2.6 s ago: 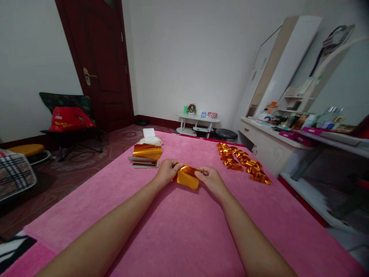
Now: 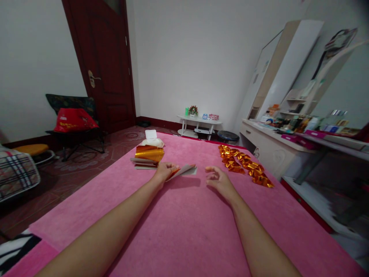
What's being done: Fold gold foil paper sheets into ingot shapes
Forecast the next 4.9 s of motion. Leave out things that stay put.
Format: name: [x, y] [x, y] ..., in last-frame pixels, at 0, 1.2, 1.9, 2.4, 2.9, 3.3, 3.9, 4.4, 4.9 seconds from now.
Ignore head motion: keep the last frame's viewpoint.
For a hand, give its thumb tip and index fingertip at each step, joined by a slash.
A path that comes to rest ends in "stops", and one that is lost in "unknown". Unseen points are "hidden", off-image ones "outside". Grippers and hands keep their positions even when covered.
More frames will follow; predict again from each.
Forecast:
gold foil paper sheet: hidden [190, 170] [193, 171] [189, 171] [189, 168] [188, 183] [186, 170] [198, 183] [195, 186]
right hand: [206, 180]/[205, 171] [199, 172]/[197, 179] [201, 173]/[201, 177] [194, 179]/[195, 181] [195, 178]/[195, 177] [198, 178]/[197, 180] [201, 171]/[201, 180] [199, 175]/[199, 171] [202, 185]/[199, 181]

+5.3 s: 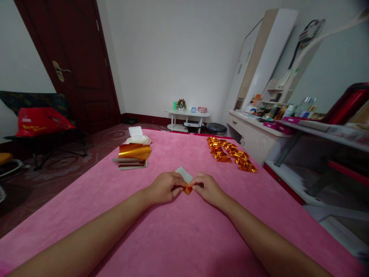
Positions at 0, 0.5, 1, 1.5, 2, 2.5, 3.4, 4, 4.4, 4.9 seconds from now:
left hand: [182, 189]/[191, 190] [186, 189]/[187, 191] [187, 191]/[189, 192] [188, 191]/[191, 191] [188, 186]/[191, 189] [187, 184]/[186, 188] [187, 183]/[186, 187] [187, 184]/[185, 188] [187, 184]/[185, 188] [186, 183]/[183, 182]

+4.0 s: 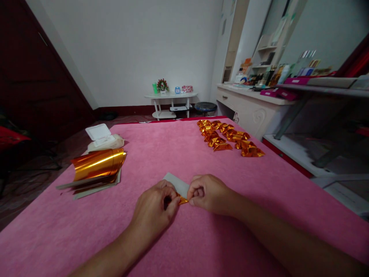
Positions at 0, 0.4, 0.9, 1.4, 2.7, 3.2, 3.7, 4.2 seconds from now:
gold foil paper sheet: [178, 189] [179, 189] [178, 189] [177, 191] [178, 190] [187, 200] [191, 211] [185, 220]
left hand: [178, 199]/[177, 205] [179, 198]/[176, 205] [177, 197]/[172, 198] [175, 200]/[171, 201] [175, 202]/[181, 206] [177, 209]/[184, 207] [177, 211]/[188, 214] [175, 215]/[182, 210]
right hand: [193, 200]/[189, 202] [192, 200]/[190, 202] [191, 201]/[191, 203] [193, 211]/[189, 214] [179, 180]/[178, 180] [202, 195]/[201, 192] [203, 185]/[210, 190] [203, 209]/[206, 213]

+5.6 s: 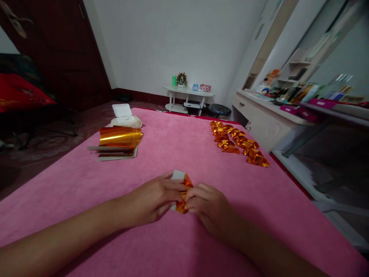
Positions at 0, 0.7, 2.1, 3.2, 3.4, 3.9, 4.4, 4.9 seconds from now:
gold foil paper sheet: [182, 191] [177, 189] [178, 188] [181, 187] [181, 186] [182, 184] [183, 180] [187, 179]
left hand: [177, 204]/[191, 210] [169, 217]/[181, 212] [170, 217]/[183, 211] [166, 222]/[185, 212] [167, 222]/[185, 212] [181, 209]/[187, 207] [178, 199]/[184, 198] [189, 190]/[188, 195]
right hand: [190, 209]/[187, 213] [184, 199]/[182, 207] [186, 197]/[183, 197] [195, 213]/[183, 208] [196, 211]/[187, 210] [196, 183]/[196, 184] [196, 182]/[190, 186] [194, 178]/[193, 177]

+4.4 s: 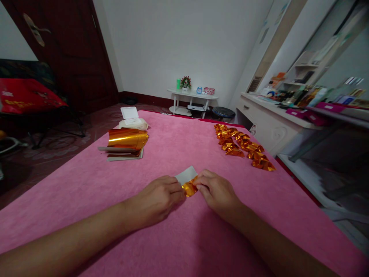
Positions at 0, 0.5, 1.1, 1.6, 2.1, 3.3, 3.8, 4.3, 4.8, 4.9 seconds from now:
gold foil paper sheet: [187, 182] [192, 181] [192, 181] [192, 180] [189, 179] [189, 187] [193, 185] stops
left hand: [183, 200]/[189, 199] [194, 192]/[193, 197] [192, 192]/[192, 198] [193, 193]/[192, 198] [185, 187]/[187, 194] [182, 180]/[191, 184] [173, 181]/[193, 184] [178, 193]/[191, 193] [190, 193]/[194, 190] [189, 195]/[194, 190]
right hand: [200, 184]/[194, 188] [198, 180]/[197, 180] [198, 188]/[200, 186] [198, 181]/[200, 180] [189, 201]/[181, 200] [201, 187]/[200, 189] [209, 194]/[196, 184] [213, 192]/[201, 186] [211, 196]/[197, 184] [210, 196]/[196, 186]

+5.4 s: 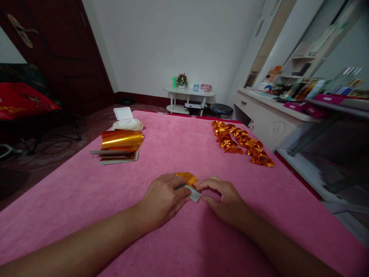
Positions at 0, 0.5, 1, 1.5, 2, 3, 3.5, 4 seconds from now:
left hand: [189, 198]/[194, 194] [191, 194]/[195, 195] [191, 195]/[193, 196] [189, 192]/[190, 197] [187, 193]/[186, 196] [188, 192]/[186, 194] [190, 192]/[198, 187] [190, 193]/[197, 187]
right hand: [207, 197]/[195, 192] [206, 191]/[198, 195] [205, 192]/[197, 193] [205, 191]/[197, 192] [205, 192]/[197, 193] [205, 191]/[196, 194] [204, 190]/[195, 192] [207, 197]/[200, 203]

